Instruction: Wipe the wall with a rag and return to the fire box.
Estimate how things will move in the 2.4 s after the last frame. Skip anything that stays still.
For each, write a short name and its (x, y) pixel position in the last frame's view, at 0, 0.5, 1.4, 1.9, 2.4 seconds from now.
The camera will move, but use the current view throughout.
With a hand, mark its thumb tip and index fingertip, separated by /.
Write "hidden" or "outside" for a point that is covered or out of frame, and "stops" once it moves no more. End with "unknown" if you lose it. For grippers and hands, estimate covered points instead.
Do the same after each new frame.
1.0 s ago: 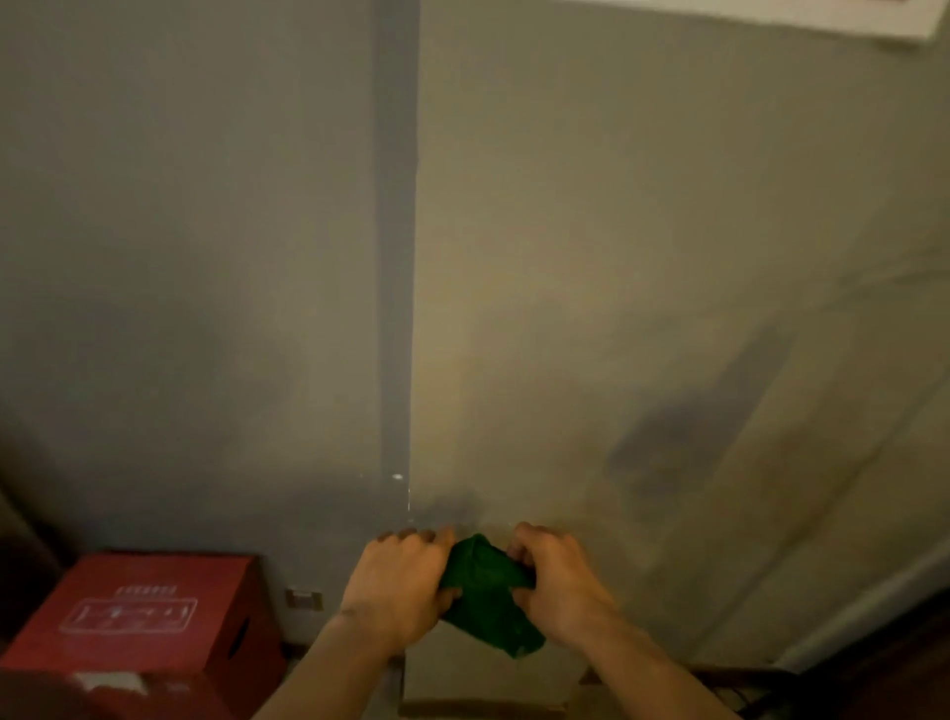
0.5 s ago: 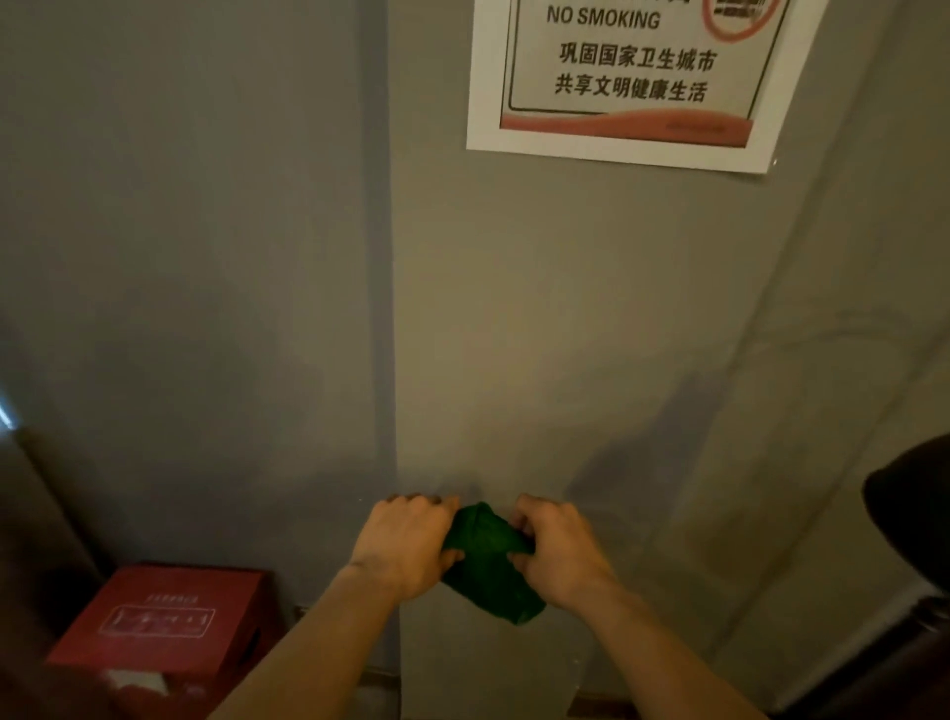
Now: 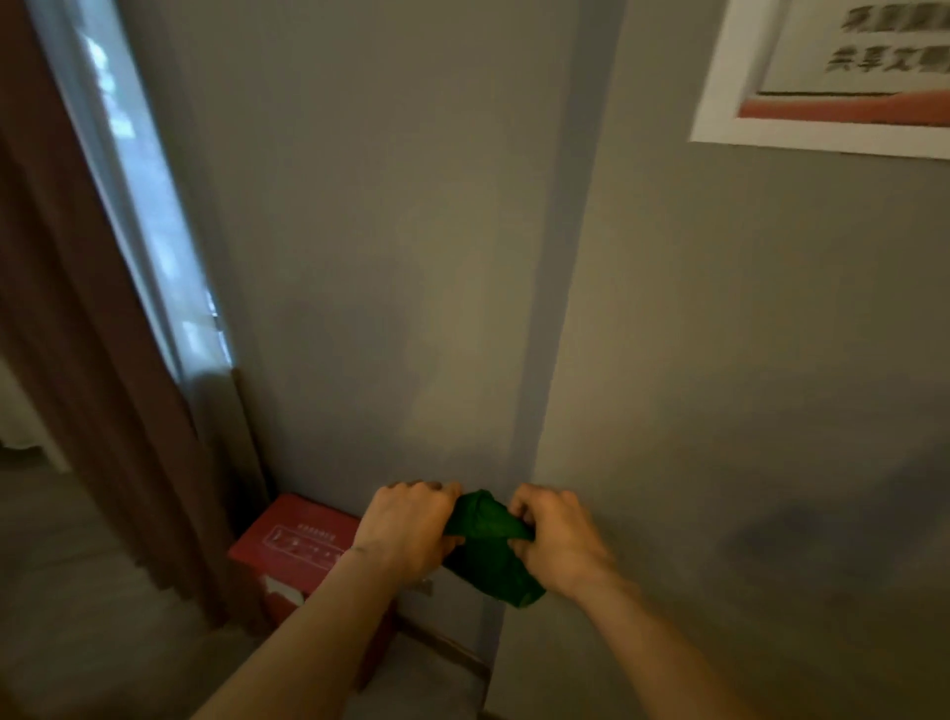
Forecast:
green rag: (490, 546) (303, 484) (320, 536) (326, 549) (326, 546)
left hand: (466, 533)/(454, 499) (285, 477)/(276, 456) (309, 538)/(301, 521) (319, 569)/(313, 526) (323, 574)/(314, 533)
right hand: (517, 537)/(512, 525) (330, 476)/(323, 466) (333, 539)/(329, 524) (325, 572)/(331, 532) (332, 576)/(337, 532)

